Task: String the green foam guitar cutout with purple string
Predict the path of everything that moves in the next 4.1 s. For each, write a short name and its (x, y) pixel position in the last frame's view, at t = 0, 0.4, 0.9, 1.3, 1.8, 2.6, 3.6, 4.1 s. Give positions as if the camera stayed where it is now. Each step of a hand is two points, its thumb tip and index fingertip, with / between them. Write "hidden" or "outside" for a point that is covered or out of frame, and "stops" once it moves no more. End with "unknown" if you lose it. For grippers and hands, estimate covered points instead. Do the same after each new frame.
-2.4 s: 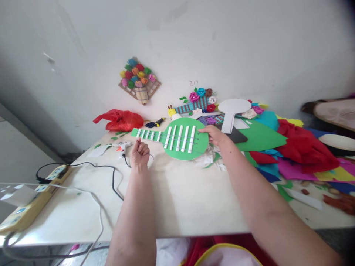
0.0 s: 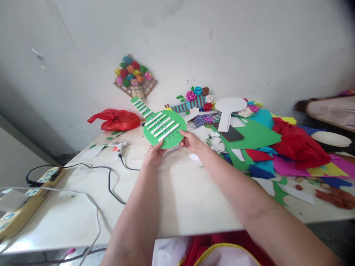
green foam guitar cutout: (161, 125) (152, 125) (141, 124) (138, 126) (141, 126) (141, 126) (141, 127) (138, 129)
purple string: (173, 148) (171, 150) (170, 151) (179, 135) (177, 150) (179, 149) (175, 142) (172, 138)
left hand: (163, 142)/(161, 136) (157, 139)/(155, 135) (149, 137)/(151, 134) (147, 138)/(148, 134) (150, 138)/(151, 136) (152, 138)/(151, 135) (149, 138)/(148, 134) (150, 139)/(148, 135)
right hand: (179, 131)/(179, 135) (171, 145)/(170, 146) (174, 146)/(176, 149) (196, 125)/(198, 130) (190, 137)/(191, 139) (201, 136)/(197, 134) unknown

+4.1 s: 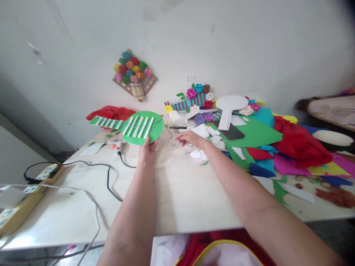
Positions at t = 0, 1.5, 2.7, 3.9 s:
green foam guitar cutout: (138, 126) (149, 126) (151, 124) (157, 122)
left hand: (149, 136)/(147, 133) (156, 137)/(155, 135) (154, 134)/(155, 133) (160, 135)/(161, 133)
right hand: (181, 140)/(175, 141) (171, 136)/(169, 140) (170, 139)/(169, 145) (170, 140)/(170, 142)

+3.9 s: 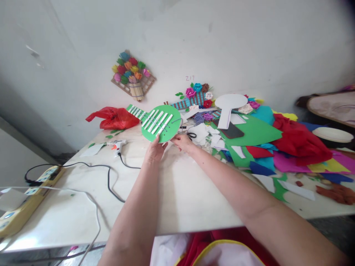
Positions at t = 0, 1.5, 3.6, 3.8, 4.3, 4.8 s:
green foam guitar cutout: (156, 122) (162, 119) (148, 121) (150, 119) (161, 115) (161, 117)
purple string: (176, 131) (184, 127) (178, 142) (174, 140) (170, 130) (174, 137)
left hand: (159, 135)/(160, 133) (163, 138)/(163, 131) (158, 136)/(156, 135) (161, 135)/(159, 135) (169, 136)/(170, 139) (167, 136)/(168, 134)
right hand: (169, 139)/(170, 142) (173, 142)/(176, 143) (188, 123)/(184, 124) (175, 128)/(173, 126) (168, 130)/(169, 133) (173, 123)/(173, 128)

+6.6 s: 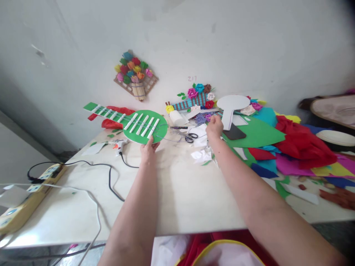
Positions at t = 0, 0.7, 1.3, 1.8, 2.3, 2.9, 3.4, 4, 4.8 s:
green foam guitar cutout: (140, 124) (148, 122) (150, 121) (159, 124) (157, 121) (163, 124) (168, 133) (169, 138) (169, 138)
purple string: (182, 137) (174, 146) (169, 145) (177, 140) (177, 154) (176, 153) (183, 151) (174, 145) (171, 148)
left hand: (154, 137)/(152, 135) (160, 137)/(158, 135) (161, 137)/(160, 136) (164, 139)/(163, 136) (164, 138)/(163, 136) (168, 140)/(167, 137) (167, 142)/(164, 138) (163, 134)/(165, 142) (154, 134)/(156, 139)
right hand: (213, 117)/(208, 118) (173, 140)/(174, 140) (165, 144)/(164, 148) (174, 133)/(174, 136) (174, 138)/(174, 138) (174, 138)/(173, 139) (187, 123)/(185, 124) (173, 134)/(173, 134) (172, 139)/(172, 142)

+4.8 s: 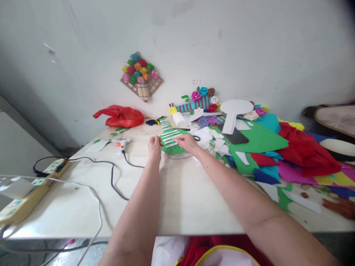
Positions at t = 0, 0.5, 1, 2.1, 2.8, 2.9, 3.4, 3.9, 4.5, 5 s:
green foam guitar cutout: (171, 140) (171, 140) (173, 137) (167, 123) (174, 121) (175, 123) (177, 131) (174, 130) (170, 122) (183, 127)
purple string: (174, 149) (181, 154) (186, 153) (183, 151) (191, 147) (194, 147) (197, 145) (195, 145) (183, 120) (198, 133)
left hand: (157, 134)/(160, 139) (144, 140)/(139, 139) (159, 143)/(155, 140) (167, 139)/(161, 139) (168, 136)/(169, 143) (161, 134)/(162, 140) (156, 134)/(158, 136) (155, 135)/(156, 139) (151, 133)/(153, 135) (171, 141)/(177, 150)
right hand: (175, 140)/(174, 143) (181, 132)/(178, 134) (188, 134)/(187, 135) (189, 127)/(188, 134) (194, 124)/(196, 127) (196, 124)/(197, 128) (200, 124)/(198, 127) (197, 124)/(197, 131) (183, 132)/(188, 137) (199, 123)/(205, 130)

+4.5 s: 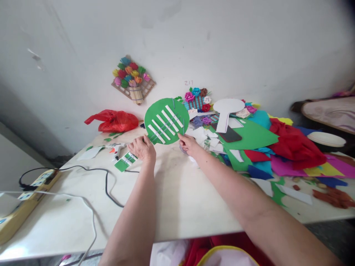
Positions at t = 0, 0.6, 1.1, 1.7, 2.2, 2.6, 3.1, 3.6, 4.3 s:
green foam guitar cutout: (162, 125) (176, 130) (181, 129) (176, 128) (152, 126) (136, 128) (134, 131) (130, 133) (128, 134)
purple string: (177, 122) (192, 134) (195, 119) (181, 126) (163, 138) (158, 141) (157, 141) (163, 142) (163, 149)
left hand: (145, 137)/(147, 139) (165, 144)/(172, 152) (173, 144)/(178, 149) (173, 141)/(178, 145) (158, 136)/(164, 137) (148, 136)/(157, 138) (157, 140)/(152, 140) (155, 140)/(149, 140) (154, 139)/(146, 139)
right hand: (177, 134)/(182, 139) (192, 124)/(199, 131) (199, 123)/(202, 127) (184, 129)/(183, 131) (169, 144)/(169, 145) (165, 150)/(165, 150) (163, 151)/(163, 150) (170, 138)/(171, 143) (165, 151)/(169, 153)

